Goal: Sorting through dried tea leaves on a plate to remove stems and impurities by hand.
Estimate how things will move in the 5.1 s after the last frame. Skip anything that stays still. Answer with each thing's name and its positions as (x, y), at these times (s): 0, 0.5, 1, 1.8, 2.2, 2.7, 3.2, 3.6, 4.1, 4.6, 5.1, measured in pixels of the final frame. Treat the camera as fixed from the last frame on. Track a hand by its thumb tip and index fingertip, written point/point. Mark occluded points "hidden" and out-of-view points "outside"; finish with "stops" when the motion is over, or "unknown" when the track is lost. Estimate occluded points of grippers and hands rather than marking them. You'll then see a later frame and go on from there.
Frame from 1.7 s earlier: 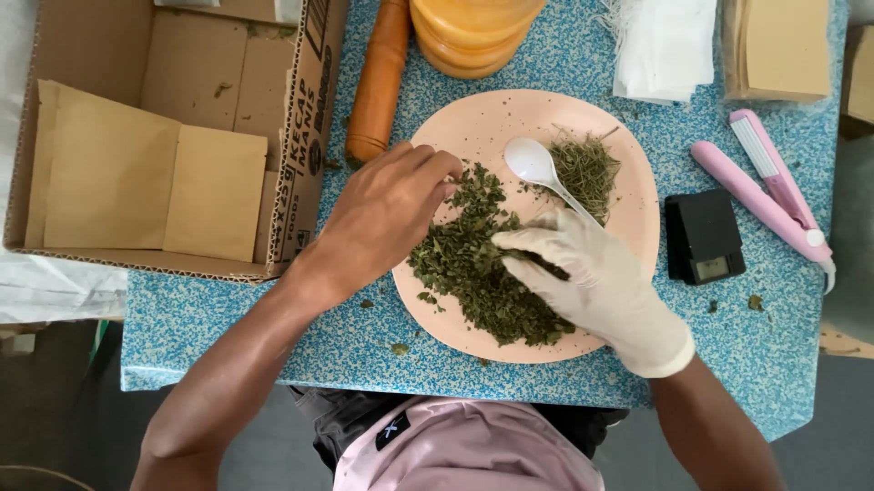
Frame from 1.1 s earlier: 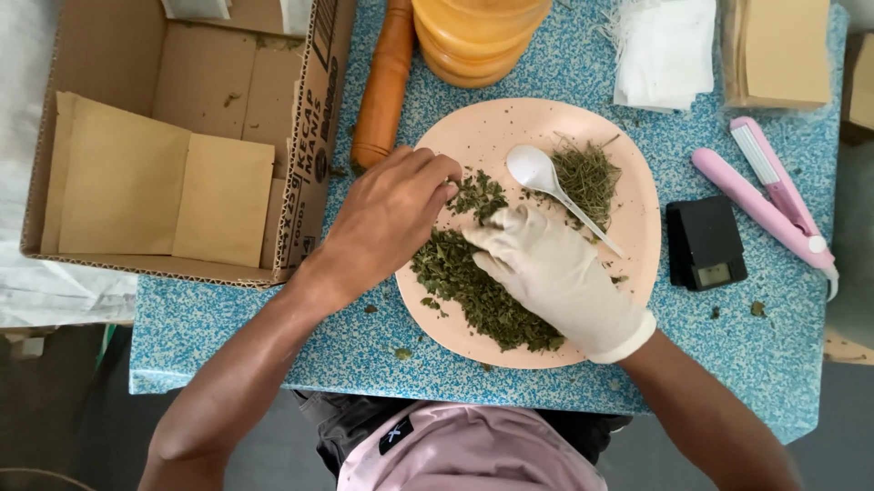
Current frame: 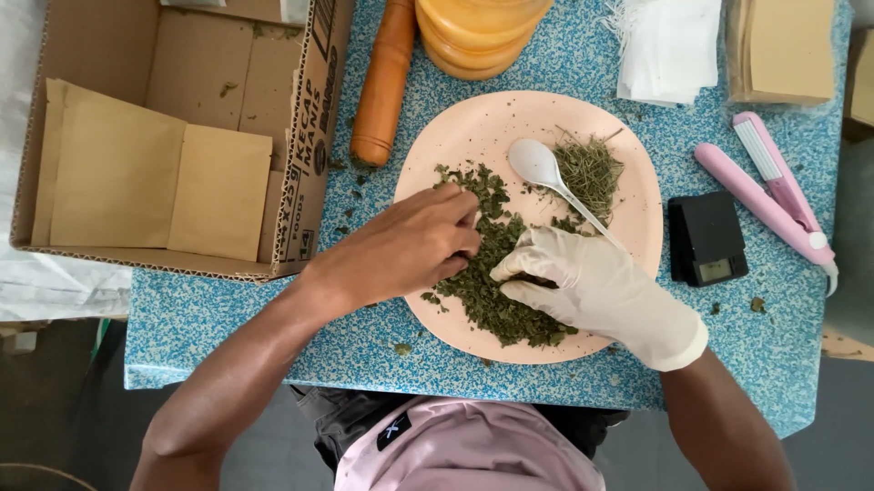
pile of dried green tea leaves: (489, 284) (500, 287) (502, 280) (479, 272) (498, 280) (485, 276) (469, 276) (465, 277) (478, 269) (481, 273) (501, 276)
left hand: (461, 264)/(469, 257) (480, 250)/(485, 248) (471, 233)/(475, 230) (469, 208)/(462, 203) (467, 197)/(458, 192) (467, 195)/(458, 192) (463, 190)/(454, 192) (462, 190)/(452, 186) (450, 184)/(452, 181) (449, 188)/(462, 188) (455, 186)/(456, 174)
right hand: (514, 282)/(515, 271) (507, 255)/(509, 242) (518, 236)/(517, 226) (492, 290)/(480, 253) (524, 242)/(506, 220) (513, 292)/(489, 256) (480, 268)/(470, 242) (464, 254)/(463, 254) (497, 292)/(495, 264) (498, 272)/(490, 253) (519, 242)/(509, 217)

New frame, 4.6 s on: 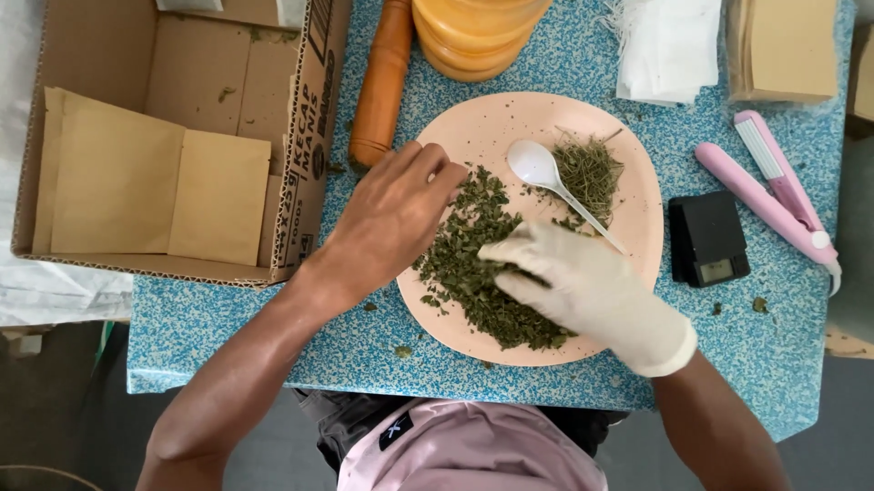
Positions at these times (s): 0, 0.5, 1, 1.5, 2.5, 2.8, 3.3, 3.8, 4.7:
pile of dried green tea leaves: (481, 276) (500, 279) (490, 294) (500, 282) (502, 284) (513, 283) stops
left hand: (448, 191)/(460, 190) (453, 189)/(454, 176) (476, 257)/(484, 244) (451, 212)/(465, 214) (436, 223)/(475, 230) (477, 231)/(497, 232) (446, 236)/(454, 236) (451, 233)/(473, 233) (460, 219)/(461, 199)
right hand: (497, 274)/(489, 255) (518, 244)/(508, 220) (493, 269)/(506, 243) (521, 241)/(522, 218) (506, 245)/(517, 243) (497, 241)/(499, 236) (616, 180)/(616, 162) (533, 223)/(513, 206) (604, 189)/(618, 180)

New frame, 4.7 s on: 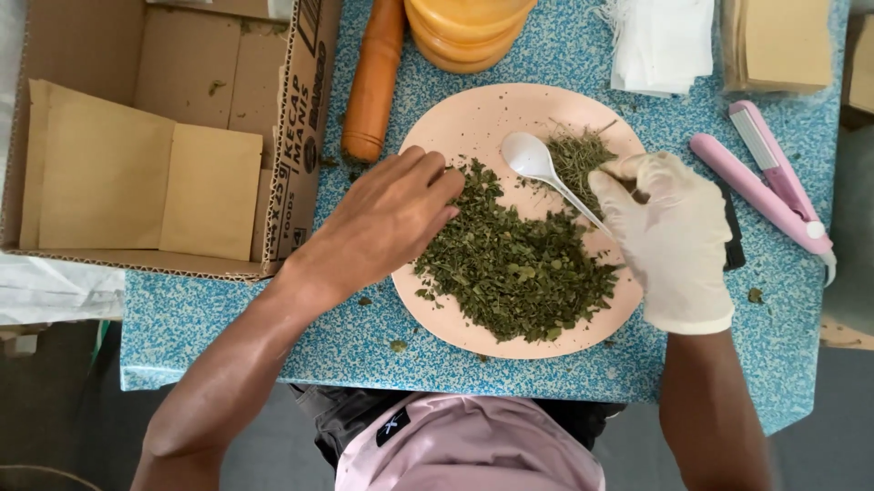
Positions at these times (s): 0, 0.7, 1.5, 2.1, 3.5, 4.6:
pile of dried green tea leaves: (508, 267) (509, 273) (494, 284) (494, 284) (499, 284) (508, 285)
left hand: (453, 211)/(453, 191) (456, 230)/(469, 231) (459, 217)/(488, 224) (476, 226)/(493, 223) (469, 261)/(483, 258) (487, 252)/(494, 244)
right hand: (597, 179)/(611, 171) (537, 214)/(545, 209) (499, 235)/(497, 223) (497, 236)/(499, 225) (512, 271)/(518, 256) (508, 255)/(516, 247)

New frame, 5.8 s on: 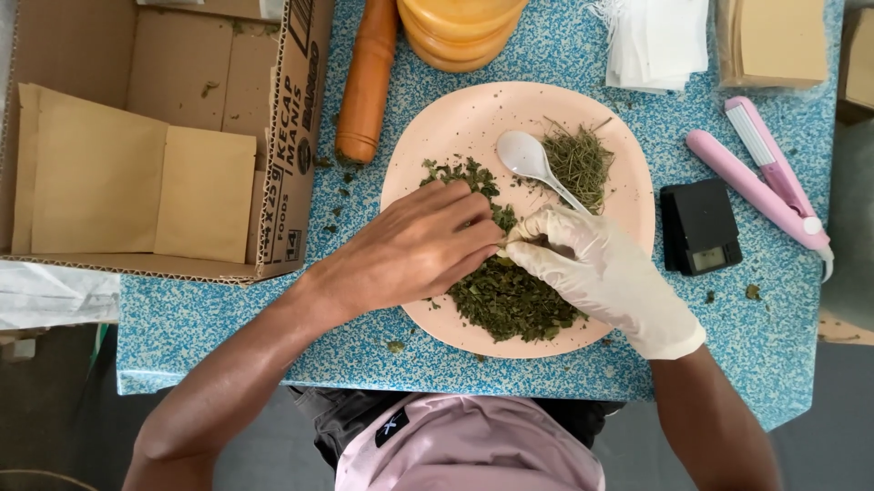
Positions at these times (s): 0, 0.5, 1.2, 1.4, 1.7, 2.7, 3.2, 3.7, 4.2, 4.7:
pile of dried green tea leaves: (503, 289) (503, 289) (503, 289) (503, 289) (503, 289) (507, 276) (520, 276) (506, 272) (490, 272) (508, 295)
left hand: (479, 250)/(490, 249) (487, 254)/(489, 250) (479, 247)/(476, 251) (471, 241)/(470, 240) (458, 218)/(452, 209) (484, 230)/(490, 198) (488, 295)/(504, 268) (462, 240)/(468, 236) (457, 243)/(470, 232) (504, 291)/(502, 278)
right hand: (510, 242)/(514, 246) (508, 246)/(514, 245) (512, 243)/(513, 236) (540, 221)/(536, 217) (612, 163)/(621, 170) (523, 267)/(507, 246) (550, 293)/(528, 259) (534, 278)/(534, 268) (514, 295)/(514, 285) (513, 278)/(520, 267)

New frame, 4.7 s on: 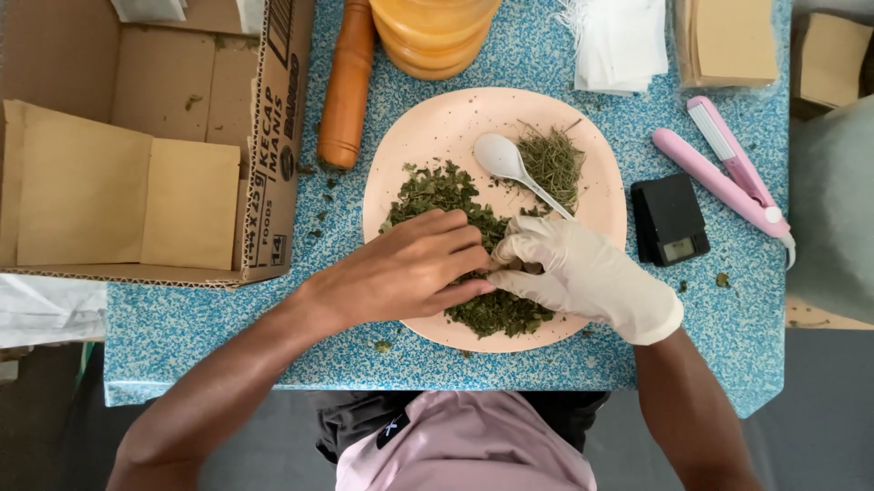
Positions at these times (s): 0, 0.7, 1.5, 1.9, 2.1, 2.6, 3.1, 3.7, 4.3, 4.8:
pile of dried green tea leaves: (489, 289) (489, 287) (503, 261) (502, 267) (501, 266) (491, 269) (493, 272) (482, 277) (496, 265) (496, 265)
left hand: (485, 286)/(483, 274) (471, 254)/(476, 254) (431, 250)/(456, 262) (456, 262)/(466, 255) (455, 263)/(468, 258) (454, 247)/(456, 243) (458, 256)/(468, 251) (455, 243)/(467, 244) (447, 233)/(455, 230) (439, 228)/(459, 233)
right hand: (495, 274)/(501, 264) (489, 254)/(500, 252) (571, 168)/(578, 141) (535, 190)/(540, 177) (527, 196)/(533, 183) (505, 233)/(510, 224) (503, 238)/(506, 231) (488, 254)/(492, 236) (509, 223)/(512, 231) (574, 166)/(581, 157)

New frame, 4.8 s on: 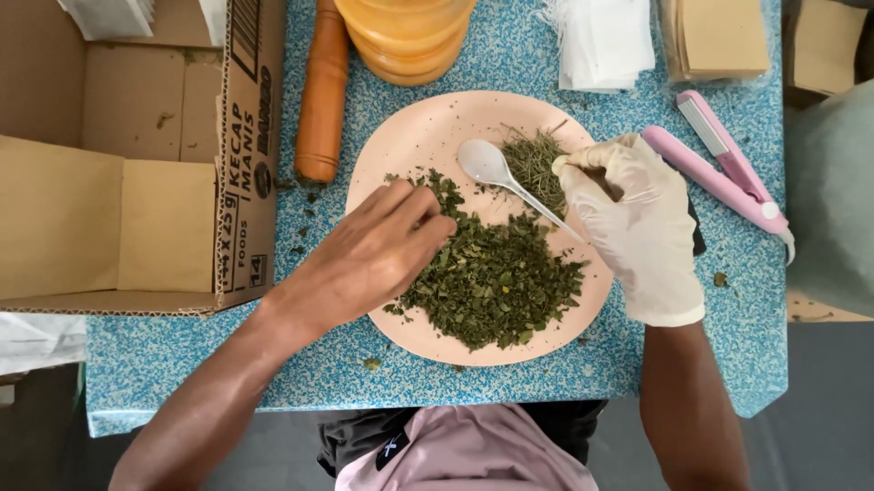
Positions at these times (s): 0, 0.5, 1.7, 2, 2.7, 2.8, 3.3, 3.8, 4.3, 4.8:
pile of dried green tea leaves: (489, 276) (492, 274) (486, 276) (486, 276) (477, 280) (475, 280) (462, 278) (489, 283) (486, 284) (466, 283)
left hand: (423, 242)/(444, 246) (421, 264)/(448, 271) (420, 244)/(447, 239) (432, 240)/(434, 236) (444, 264)/(449, 252) (436, 250)/(445, 235) (405, 221)/(448, 195) (451, 277)/(471, 256) (451, 284)/(475, 284) (410, 240)/(442, 246)
right hand: (560, 172)/(567, 162) (523, 208)/(515, 194) (550, 173)/(558, 167) (536, 199)/(529, 188) (504, 278)/(489, 260) (507, 271)/(492, 253) (489, 252)/(477, 227) (518, 247)/(503, 235) (504, 289)/(505, 269) (485, 267)/(479, 252)

